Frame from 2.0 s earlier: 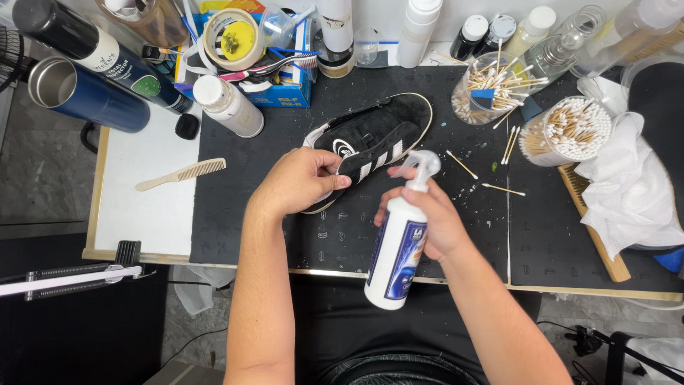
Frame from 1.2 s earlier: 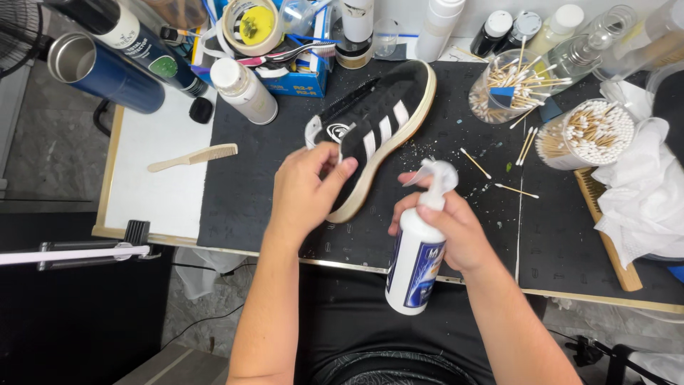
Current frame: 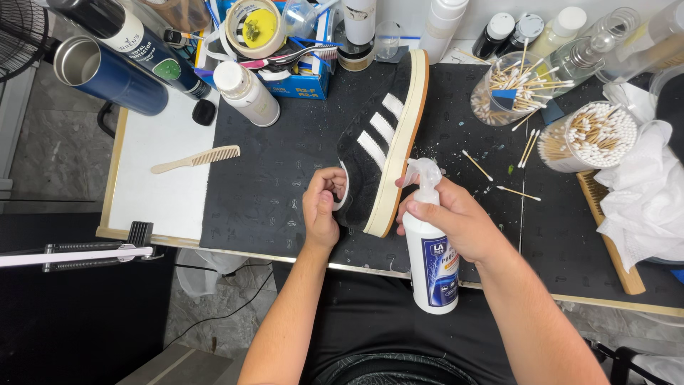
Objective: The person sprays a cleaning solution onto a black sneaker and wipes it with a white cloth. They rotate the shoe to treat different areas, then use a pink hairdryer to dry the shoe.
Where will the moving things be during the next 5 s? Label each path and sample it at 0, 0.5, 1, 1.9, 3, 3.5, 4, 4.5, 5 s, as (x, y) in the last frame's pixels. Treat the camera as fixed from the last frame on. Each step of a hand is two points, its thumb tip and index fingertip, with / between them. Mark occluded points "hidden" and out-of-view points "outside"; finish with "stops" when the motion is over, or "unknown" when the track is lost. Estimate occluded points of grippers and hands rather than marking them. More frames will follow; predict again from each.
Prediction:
black sneaker with white stripes: (385, 147) (386, 145) (385, 146) (387, 151) (386, 148) (387, 147) (402, 144) (412, 148) (412, 147)
white spray bottle with blue label: (431, 246) (434, 235) (436, 205) (434, 268) (434, 280) (437, 280) (478, 295) (492, 300) (516, 297)
left hand: (325, 192)/(345, 175) (327, 191)/(350, 182) (326, 190)/(351, 184) (316, 186)/(351, 188) (312, 186)/(351, 188) (323, 184)/(355, 188) (403, 202)/(408, 205) (420, 222)/(427, 208) (424, 226)/(430, 207)
right hand: (411, 205)/(400, 185) (413, 192)/(403, 175) (419, 158)/(409, 141) (396, 232)/(379, 208) (395, 255)/(385, 228) (401, 256)/(392, 230) (461, 271)/(457, 236) (469, 275)/(465, 244) (495, 280)/(483, 242)

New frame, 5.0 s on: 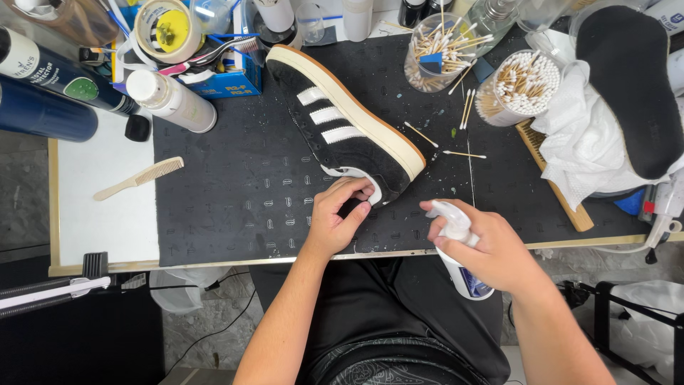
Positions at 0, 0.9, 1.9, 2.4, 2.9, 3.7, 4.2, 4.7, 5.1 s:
white spray bottle with blue label: (463, 257) (443, 260) (429, 260) (444, 263) (450, 261) (454, 264) (437, 262) (450, 262) (449, 262)
right hand: (441, 244)/(427, 209) (412, 242)/(411, 211) (402, 260)/(402, 231) (411, 249)/(411, 218) (420, 246)/(414, 214) (421, 244)/(417, 222) (406, 247)/(405, 224) (416, 237)/(418, 217) (417, 235)/(421, 214)

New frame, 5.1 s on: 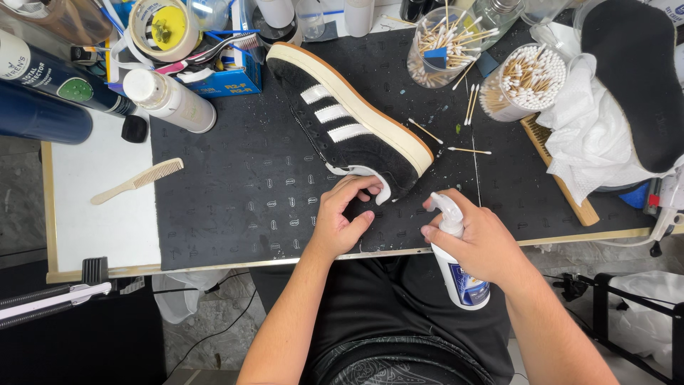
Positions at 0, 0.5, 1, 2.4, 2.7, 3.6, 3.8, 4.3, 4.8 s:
black sneaker with white stripes: (347, 124) (347, 124) (346, 121) (372, 135) (361, 135) (347, 132) (345, 131) (349, 134) (349, 135)
white spray bottle with blue label: (458, 259) (454, 246) (468, 231) (464, 214) (429, 238) (394, 279) (387, 278) (384, 303) (383, 293)
left hand: (371, 213)/(379, 180) (371, 205)/(379, 181) (394, 206)/(372, 166) (378, 173)/(360, 174) (352, 154)/(341, 166) (275, 172)/(313, 146) (269, 176)/(314, 148) (285, 182)/(314, 149) (289, 184)/(314, 150)
right hand: (426, 232)/(429, 210) (418, 221)/(419, 198) (457, 203)/(456, 169) (444, 233)/(444, 170) (413, 259)/(391, 205) (358, 257)/(356, 229) (349, 262)/(347, 230) (364, 277)/(350, 245) (362, 308)/(353, 244)

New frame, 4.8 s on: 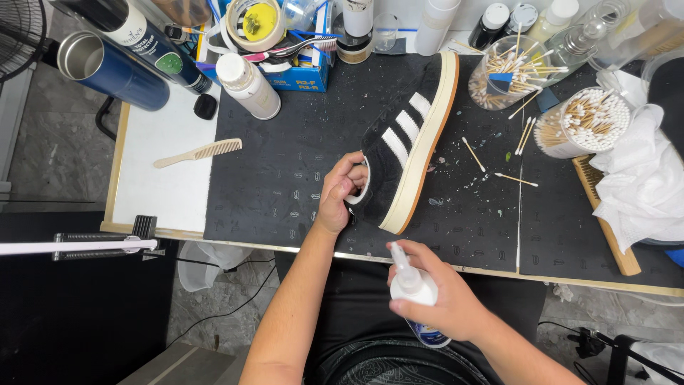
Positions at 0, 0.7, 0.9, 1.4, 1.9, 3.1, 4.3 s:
black sneaker with white stripes: (407, 147) (412, 160) (418, 174) (415, 165) (422, 163) stops
white spray bottle with blue label: (417, 299) (433, 296) (449, 288) (440, 274) (444, 252) (445, 245) (494, 254)
left hand: (346, 181)/(369, 155) (339, 184)/(371, 166) (333, 175)/(373, 170) (353, 185)/(346, 154) (379, 218)/(355, 164) (384, 222)/(338, 166) (384, 220)/(338, 168)
right hand: (396, 309)/(393, 248) (405, 285)/(393, 241) (424, 275)/(406, 229) (417, 258)/(398, 215) (429, 224)/(416, 185) (441, 208)/(423, 172) (500, 209)/(476, 185)

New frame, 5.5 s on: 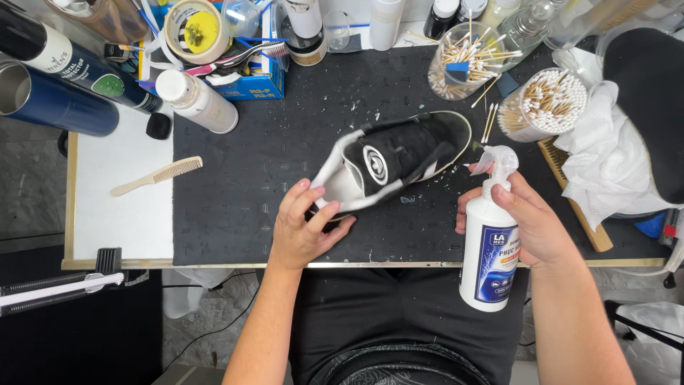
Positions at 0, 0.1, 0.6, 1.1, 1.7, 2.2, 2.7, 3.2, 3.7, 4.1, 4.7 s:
black sneaker with white stripes: (392, 160) (392, 163) (388, 168) (387, 165) (386, 164) (381, 172) (381, 168) (379, 170) (380, 173) (379, 171) (374, 172)
white spray bottle with blue label: (491, 240) (489, 241) (456, 260) (399, 288) (397, 275) (486, 256) (495, 275) (466, 270) (457, 268) (435, 272) (437, 278)
left hand: (351, 215)/(336, 203) (356, 231)/(334, 198) (348, 227)/(296, 159) (348, 226)/(297, 156) (346, 223)/(291, 155) (328, 216)/(269, 161) (369, 224)/(365, 202) (365, 209)/(347, 179) (363, 215)/(378, 146) (365, 210)/(377, 141) (362, 211)/(375, 133)
right hand: (497, 189)/(474, 168) (500, 188)/(473, 169) (451, 226)/(433, 196) (366, 277)/(358, 236) (363, 271)/(361, 228) (487, 214)/(464, 190) (488, 233)/(463, 208) (456, 232)/(429, 208) (447, 237)/(416, 207) (421, 250)/(395, 216) (427, 248)/(406, 213)

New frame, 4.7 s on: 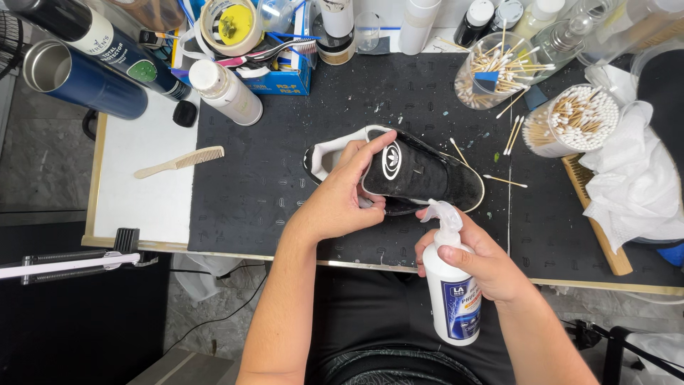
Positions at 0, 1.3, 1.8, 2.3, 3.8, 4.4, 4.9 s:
white spray bottle with blue label: (451, 281) (435, 276) (443, 273) (459, 268) (440, 240) (447, 236) (466, 250)
left hand: (380, 209)/(397, 132) (386, 206)/(382, 119) (394, 201)/(381, 122) (351, 133)/(353, 126) (390, 181)/(385, 142) (389, 184)/(384, 141) (385, 178)/(382, 142)
right hand: (443, 250)/(422, 215) (419, 236)/(393, 205) (428, 229)/(402, 196) (450, 224)/(418, 194) (420, 191)/(397, 171) (436, 184)/(405, 166) (458, 202)/(425, 181)

